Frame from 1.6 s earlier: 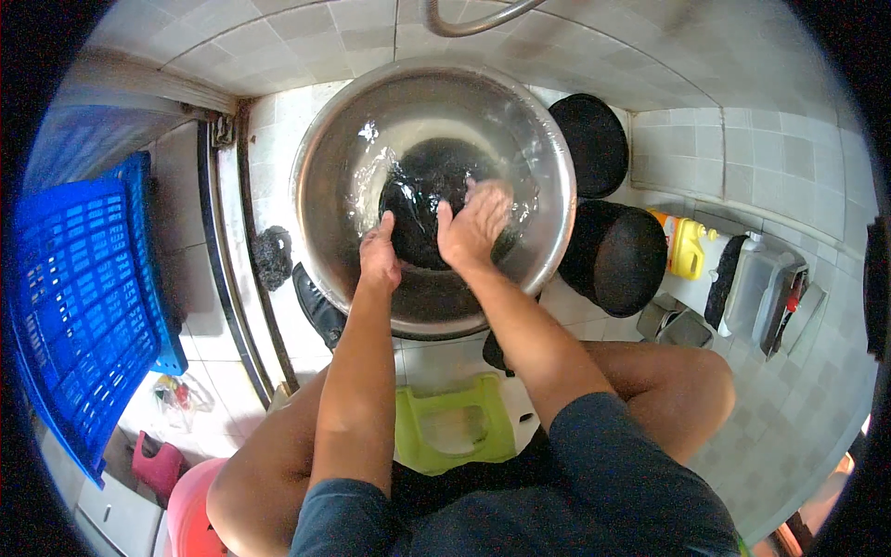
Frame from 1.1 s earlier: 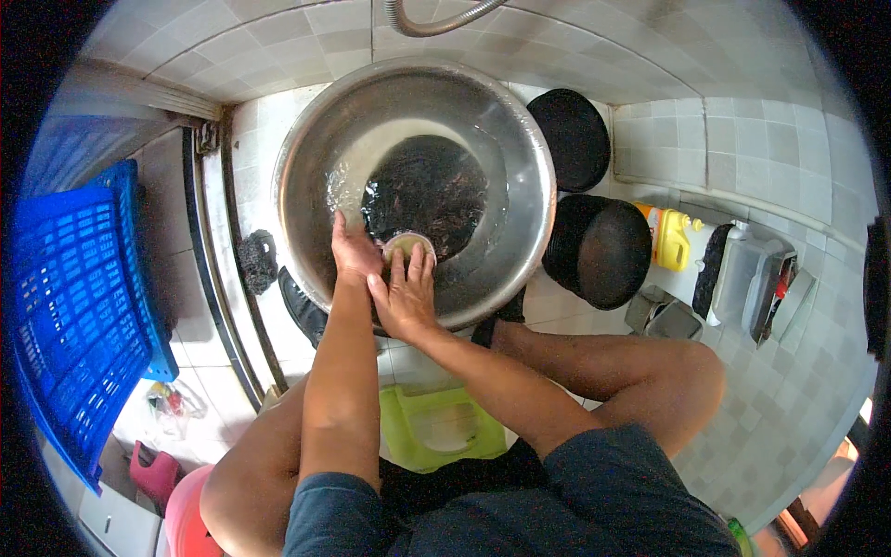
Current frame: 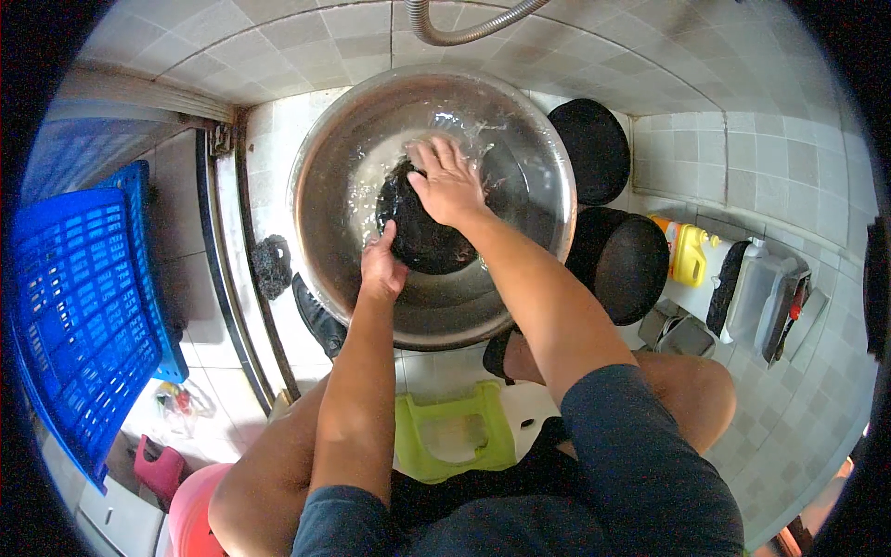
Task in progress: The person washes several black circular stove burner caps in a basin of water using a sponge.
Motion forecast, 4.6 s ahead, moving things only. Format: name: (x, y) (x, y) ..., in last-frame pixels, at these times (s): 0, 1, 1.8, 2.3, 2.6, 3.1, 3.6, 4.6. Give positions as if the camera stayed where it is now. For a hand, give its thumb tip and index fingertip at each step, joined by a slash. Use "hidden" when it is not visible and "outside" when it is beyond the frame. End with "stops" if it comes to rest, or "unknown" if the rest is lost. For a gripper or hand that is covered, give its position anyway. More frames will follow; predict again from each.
black round burner cap: (429, 217) (429, 226) (546, 268) (559, 254) (540, 319) (608, 203) (633, 257) (630, 266)
round yellow and gray sponge: (433, 148) hidden (427, 286) stops
left hand: (393, 220)/(396, 224) (407, 238)/(401, 227) (476, 369)/(477, 324) (462, 373)/(431, 343) (497, 364)/(431, 334) (488, 419)/(435, 375) (437, 417)/(396, 362) (389, 311)/(372, 279)
right hand: (412, 178)/(425, 146) (453, 207)/(458, 218) (619, 229)/(600, 245) (616, 244)/(615, 216) (606, 259)/(611, 250) (700, 217)/(705, 203) (634, 285)/(626, 278) (627, 268)/(626, 274)

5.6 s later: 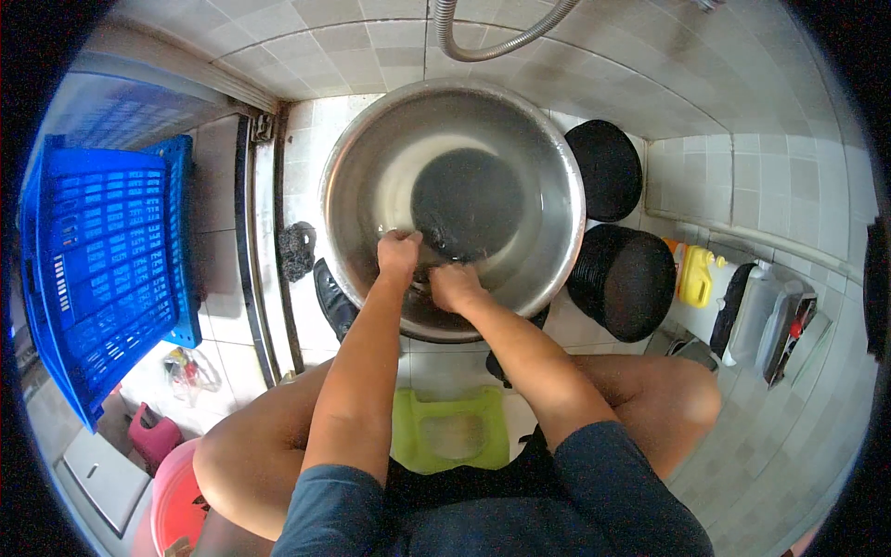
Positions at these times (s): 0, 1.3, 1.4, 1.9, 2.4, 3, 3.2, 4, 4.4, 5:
round yellow and gray sponge: (439, 276) (456, 265) (463, 247) (459, 190) (484, 229) (437, 223) (489, 223) (490, 209) (445, 160) (510, 197)
left hand: (421, 235)/(413, 235) (421, 251)/(416, 240) (422, 253)/(417, 240) (403, 227)/(424, 224) (430, 248)/(424, 233) (431, 247)/(429, 243) (437, 253)/(433, 243) (427, 250)/(424, 245) (430, 248)/(427, 241) (431, 245)/(431, 238)
right hand: (441, 286)/(441, 283) (470, 262)/(476, 258) (480, 243)/(485, 233) (432, 214)/(450, 195) (462, 244)/(479, 224) (428, 255)/(430, 247) (466, 254)/(475, 230) (462, 232)/(489, 211) (422, 195)/(432, 179) (501, 223)/(509, 206)

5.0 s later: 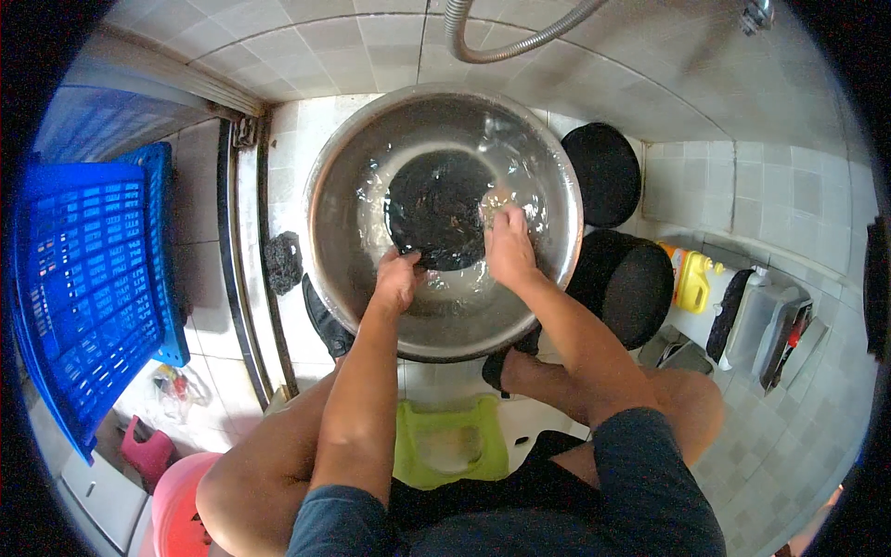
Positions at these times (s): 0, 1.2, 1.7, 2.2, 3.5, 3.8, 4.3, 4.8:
black round burner cap: (443, 210) (467, 229) (418, 220) (431, 223) (430, 221) (443, 216) (451, 216) (444, 220)
round yellow and gray sponge: (498, 209) (524, 221) (514, 223) (499, 197) (421, 265) (496, 226) (403, 216) (492, 188)
left hand: (417, 259)/(417, 252) (448, 276)/(457, 241) (425, 240)/(416, 229) (386, 240)/(399, 238) (381, 238)/(403, 232) (398, 232)/(409, 238) (366, 238)/(392, 226) (397, 232)/(415, 228)
right hand: (489, 234)/(497, 216) (519, 228)/(515, 236) (525, 227)/(525, 223) (511, 205)/(514, 193) (412, 308)/(418, 272) (455, 231)/(498, 218) (389, 261)/(393, 219) (445, 210)/(479, 178)

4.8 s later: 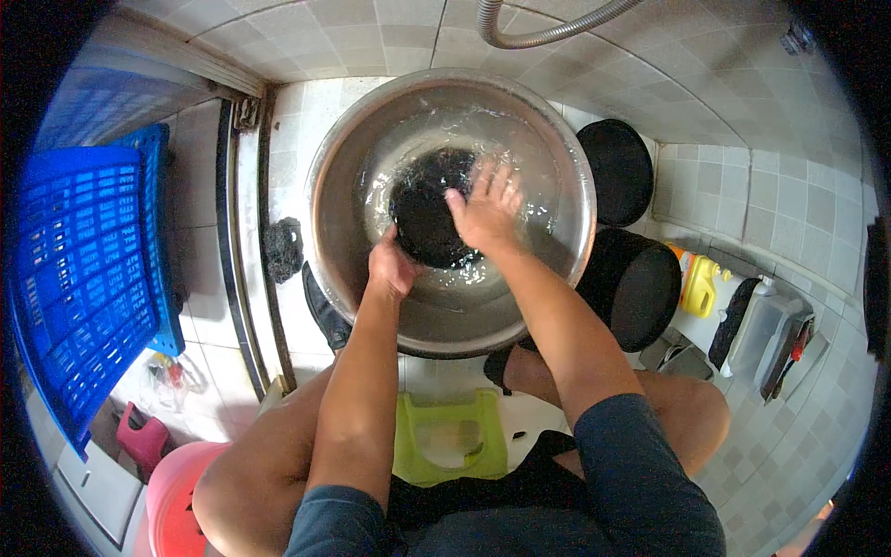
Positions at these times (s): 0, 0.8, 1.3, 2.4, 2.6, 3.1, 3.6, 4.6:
black round burner cap: (444, 207) (443, 196) (442, 208) (429, 210) (421, 197) (516, 310) (569, 329) (564, 284)
round yellow and gray sponge: (496, 175) (502, 228) (506, 192) (435, 272) (411, 294) (445, 300) stops
left hand: (394, 220)/(414, 215) (410, 232)/(422, 240) (388, 205)/(395, 208) (386, 220)/(379, 210) (405, 200)/(400, 188) (454, 357)/(452, 320) (469, 347)/(435, 275) (541, 263)/(501, 153)
right hand: (447, 198)/(483, 165) (482, 216)/(501, 212) (495, 192)/(499, 195) (405, 273)/(398, 279) (412, 298)/(424, 290) (598, 283)/(636, 215) (656, 322)/(683, 271) (678, 248)/(707, 165)

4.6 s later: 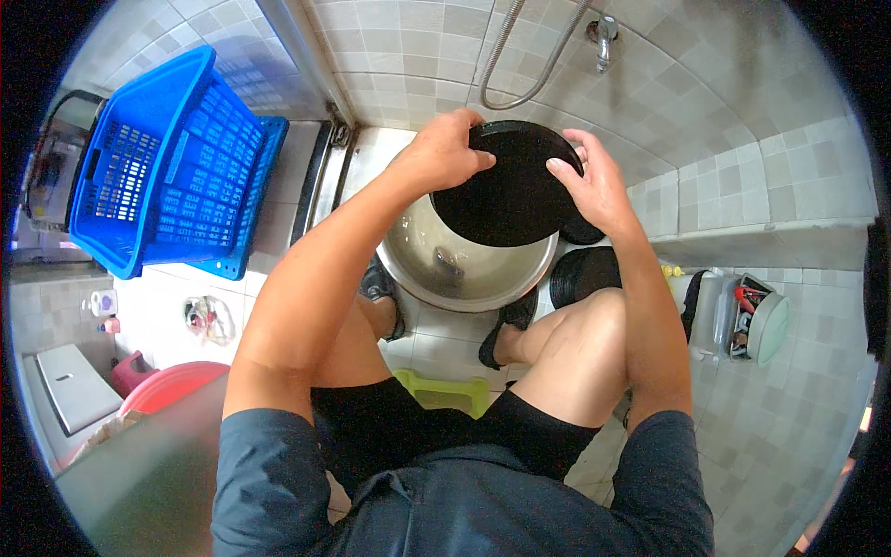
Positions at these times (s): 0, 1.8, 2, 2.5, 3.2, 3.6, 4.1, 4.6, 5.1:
black round burner cap: (505, 184) (510, 223) (508, 225) (527, 212) (604, 276) (606, 288) stops
left hand: (489, 159)/(479, 134) (489, 181)/(477, 147) (486, 182)/(476, 147) (451, 160)/(436, 137) (437, 154)/(422, 142) (416, 156)/(409, 144) (427, 172)/(421, 158) (405, 184)/(404, 169) (412, 186)/(412, 168)
right hand: (551, 164)/(566, 137) (560, 190)/(565, 187) (556, 194)/(561, 190) (544, 210)/(565, 197) (624, 284)/(633, 280) (568, 314)/(575, 313) (576, 282)/(579, 283) (554, 232)/(555, 232) (560, 233)/(559, 231)

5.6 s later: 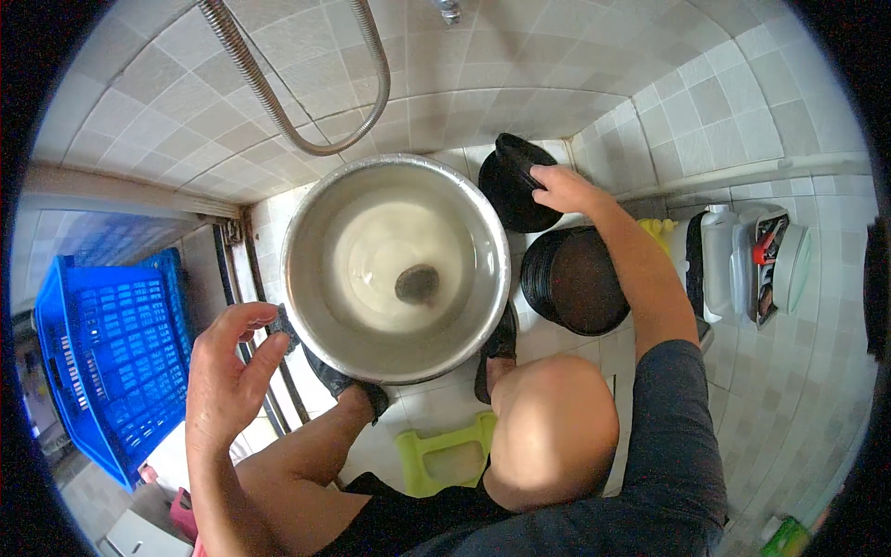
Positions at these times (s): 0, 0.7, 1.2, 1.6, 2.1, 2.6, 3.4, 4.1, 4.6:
round yellow and gray sponge: (416, 285) (416, 285) (416, 285) (426, 285) (439, 285) (423, 282) (389, 243) (383, 293) (408, 307)
small stack of black burner caps: (529, 166) (527, 177) (396, 266) (378, 274) (373, 266) (365, 269) (407, 281) (404, 271) (392, 273)
left hand: (279, 341)/(269, 314) (289, 338)/(277, 315) (330, 279)/(341, 291) (355, 298)/(357, 299) (364, 301)/(365, 298) (348, 314)/(345, 309) (391, 322)/(385, 316) (362, 306)/(385, 305) (381, 310)/(391, 311)
right hand: (537, 196)/(540, 186) (543, 183)/(539, 177) (406, 265)/(407, 251) (378, 316)/(379, 312) (433, 286)/(445, 266) (422, 274)/(423, 270) (393, 269)/(381, 248) (383, 312)/(376, 295) (394, 320)/(409, 317)

